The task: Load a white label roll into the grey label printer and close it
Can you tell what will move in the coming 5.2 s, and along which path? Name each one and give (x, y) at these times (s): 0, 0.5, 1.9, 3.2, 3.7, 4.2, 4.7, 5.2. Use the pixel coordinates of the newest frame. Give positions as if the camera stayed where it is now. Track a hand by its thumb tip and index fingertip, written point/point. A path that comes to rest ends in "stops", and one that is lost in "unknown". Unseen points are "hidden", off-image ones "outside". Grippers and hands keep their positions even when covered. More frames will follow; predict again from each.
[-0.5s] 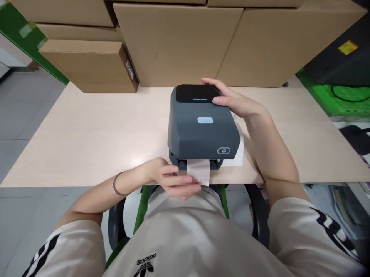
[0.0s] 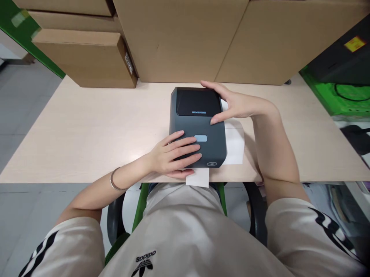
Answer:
grey label printer with hinged lid: (198, 126) (205, 119) (194, 102) stops
small white paper roll: hidden (198, 149) (195, 119) (247, 114) (241, 99) stops
large white label roll: (224, 105) (224, 105) (224, 105) (224, 105) (227, 104) (218, 106) (203, 109) (192, 118)
left hand: (191, 176)/(201, 162) (163, 144)/(164, 107) (177, 127)/(177, 105) (177, 128)/(177, 105) (178, 126)/(178, 106) (176, 125)/(178, 106) (175, 126)/(177, 104) (175, 126)/(175, 106)
right hand: (209, 126)/(196, 82) (227, 103)/(221, 112) (188, 120)/(183, 123) (239, 117)/(238, 115) (232, 112)/(230, 99) unknown

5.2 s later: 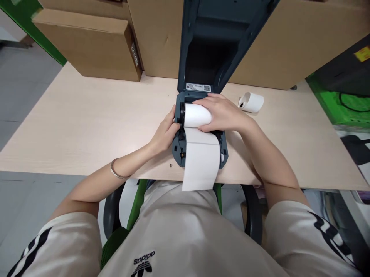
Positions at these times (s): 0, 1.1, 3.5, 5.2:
grey label printer with hinged lid: (200, 100) (200, 100) (202, 125) (201, 127)
left hand: (178, 124)/(179, 102) (180, 124)/(180, 103) (181, 133)/(172, 96) unknown
right hand: (200, 127)/(190, 106) (192, 190)/(179, 153) (216, 130)/(212, 78) (228, 139)/(234, 135)

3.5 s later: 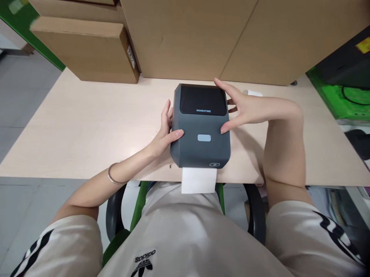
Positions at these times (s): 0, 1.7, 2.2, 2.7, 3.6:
grey label printer with hinged lid: (201, 125) (200, 127) (201, 129) (208, 116) (198, 101)
right hand: (214, 130)/(209, 78) (227, 138)/(233, 134) (226, 146)/(235, 136) (232, 115)/(239, 114) (192, 124)/(187, 110)

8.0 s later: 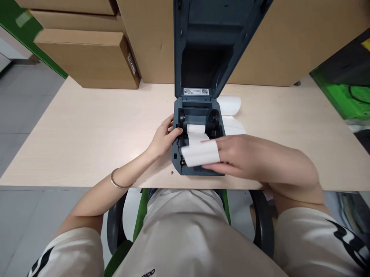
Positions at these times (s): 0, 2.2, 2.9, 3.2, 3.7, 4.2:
grey label printer with hinged lid: (198, 105) (203, 132) stops
left hand: (181, 130)/(183, 116) (186, 203)/(190, 193) (197, 195)/(202, 171) (191, 189)/(203, 169) (186, 184)/(204, 170) (185, 181)/(204, 170)
right hand: (204, 165)/(197, 166) (221, 137)/(206, 87) (230, 125)/(238, 126) (232, 124)/(240, 127) (238, 106)/(251, 119) (208, 158)/(243, 152)

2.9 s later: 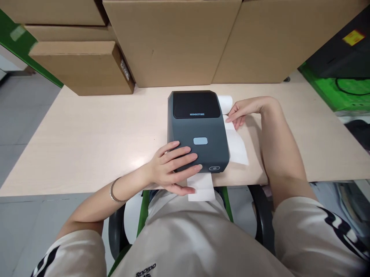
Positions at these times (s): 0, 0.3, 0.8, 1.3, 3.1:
grey label printer with hinged lid: (198, 131) (198, 131) (198, 131) (198, 131) (202, 111)
left hand: (194, 193)/(197, 169) (187, 188)/(198, 168) (182, 183)/(198, 169) (182, 181)/(198, 169) (158, 142)/(162, 110)
right hand: (224, 124)/(232, 124) (226, 123)/(234, 125) (229, 105)/(242, 116) (201, 156)/(235, 148) (247, 110)/(257, 112)

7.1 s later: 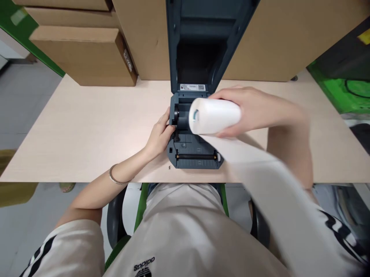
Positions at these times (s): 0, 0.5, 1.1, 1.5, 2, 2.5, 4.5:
grey label printer with hinged lid: (195, 100) (195, 100) (195, 100) (195, 100) (201, 91) (199, 125) (201, 123)
large white label roll: (215, 116) (194, 117) (194, 117) (194, 117) (194, 117) hidden hidden
left hand: (173, 127)/(176, 104) (175, 126)/(175, 105) (175, 127)/(175, 106) (171, 115)/(184, 102) (154, 109)/(179, 104) (169, 119)/(179, 104) unknown
right hand: (218, 135)/(206, 109) (192, 126)/(188, 108) (189, 183)/(183, 154) (261, 34)/(233, 41) (269, 37)/(213, 50) (213, 136)/(198, 85) (221, 131)/(203, 74)

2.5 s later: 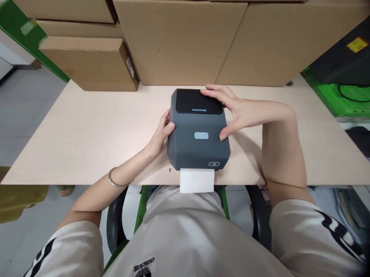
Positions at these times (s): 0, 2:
right hand: (212, 139)/(197, 90) (220, 134)/(202, 80)

